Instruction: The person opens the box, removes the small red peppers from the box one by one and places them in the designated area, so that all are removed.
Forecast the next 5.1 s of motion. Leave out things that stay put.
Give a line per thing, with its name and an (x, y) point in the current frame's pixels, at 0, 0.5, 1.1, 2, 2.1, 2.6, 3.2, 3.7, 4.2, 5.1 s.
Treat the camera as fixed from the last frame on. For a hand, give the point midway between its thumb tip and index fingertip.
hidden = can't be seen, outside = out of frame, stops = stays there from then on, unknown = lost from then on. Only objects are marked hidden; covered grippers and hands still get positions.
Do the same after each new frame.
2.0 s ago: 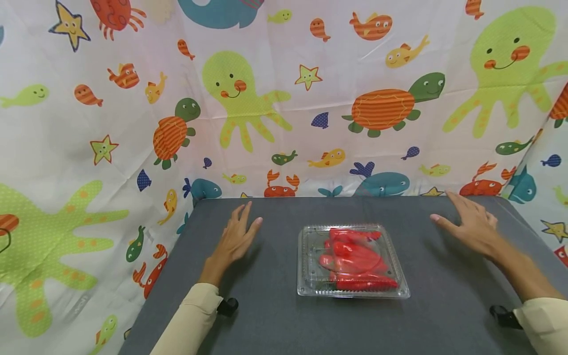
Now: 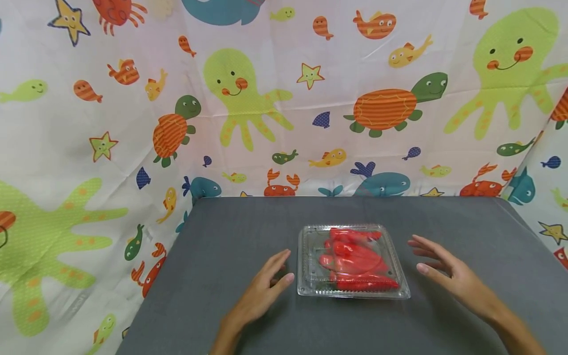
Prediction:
left hand: (294, 261) (301, 269) (304, 272) stops
right hand: (413, 248) (405, 259) (403, 269) stops

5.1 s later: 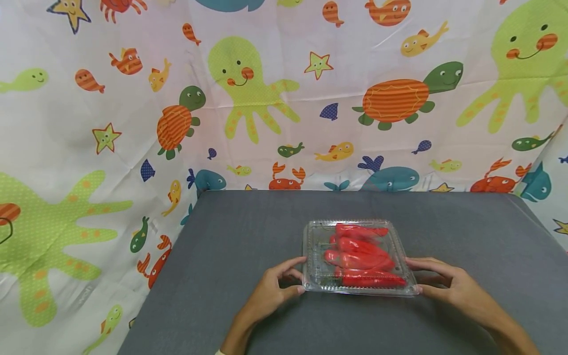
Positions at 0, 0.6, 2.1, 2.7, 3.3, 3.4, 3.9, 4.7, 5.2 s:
clear plastic clamshell box: (359, 257) (358, 258) (358, 256) (357, 253) (356, 249) (356, 249) (355, 244) stops
right hand: (408, 269) (408, 271) (409, 262) (411, 247) (406, 229) (405, 227) (398, 220) (390, 214) (390, 219)

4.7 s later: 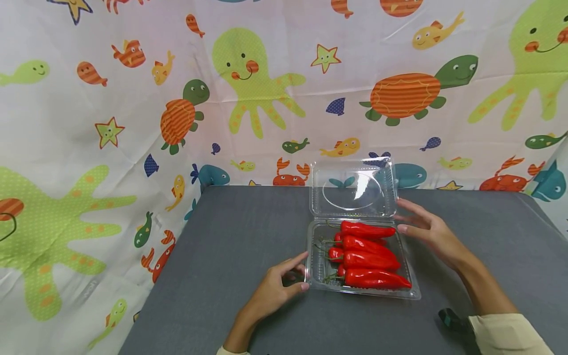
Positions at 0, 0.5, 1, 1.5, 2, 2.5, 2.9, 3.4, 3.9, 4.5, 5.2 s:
left hand: (312, 266) (312, 267) (312, 267) (312, 266) (311, 257) (314, 243) stops
right hand: (397, 213) (396, 217) (397, 219) (401, 223) (404, 226) (403, 231) (399, 238) (390, 253) (381, 262) (378, 268) (377, 273)

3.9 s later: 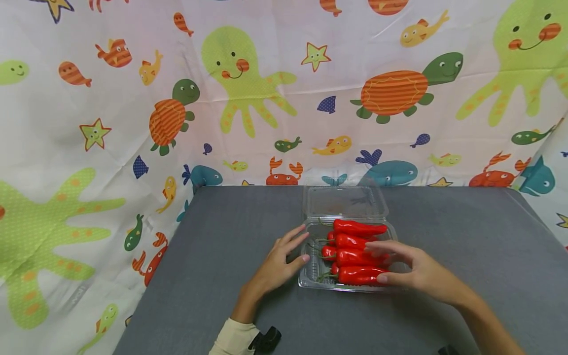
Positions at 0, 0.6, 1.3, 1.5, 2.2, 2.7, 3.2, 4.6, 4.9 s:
small red pepper: (367, 275) (367, 275) (367, 275) (366, 276) (366, 275) (367, 270) (377, 249) (408, 221) (412, 219)
right hand: (373, 259) (370, 265) (369, 270) (369, 271) (372, 271) (377, 265) (388, 246) (419, 222) (423, 220)

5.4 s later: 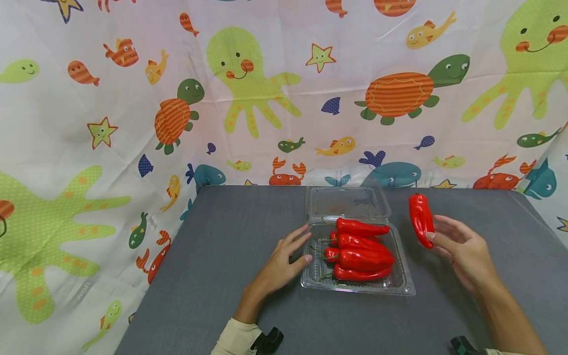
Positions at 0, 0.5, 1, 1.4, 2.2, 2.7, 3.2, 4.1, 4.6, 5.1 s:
small red pepper: (422, 220) (423, 223) (419, 227) (416, 230) (418, 231) stops
right hand: (431, 224) (429, 228) (426, 231) (424, 235) (426, 237) (428, 233) (422, 226) (400, 232) (387, 242) (378, 251)

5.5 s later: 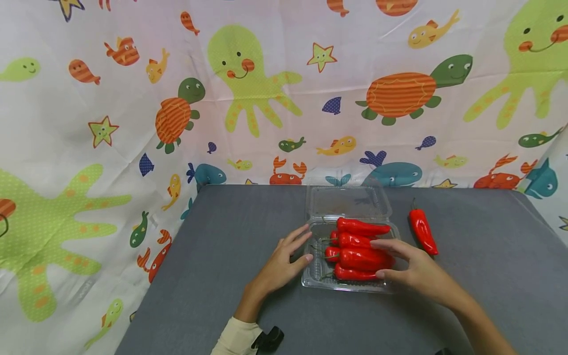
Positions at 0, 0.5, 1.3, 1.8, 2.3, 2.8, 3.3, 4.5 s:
small red pepper: (366, 258) (366, 258) (365, 260) (365, 261) (363, 262) (364, 261) (367, 256) (401, 221)
right hand: (374, 256) (372, 257) (373, 259) (373, 260) (371, 262) (373, 260) (377, 257) (413, 228)

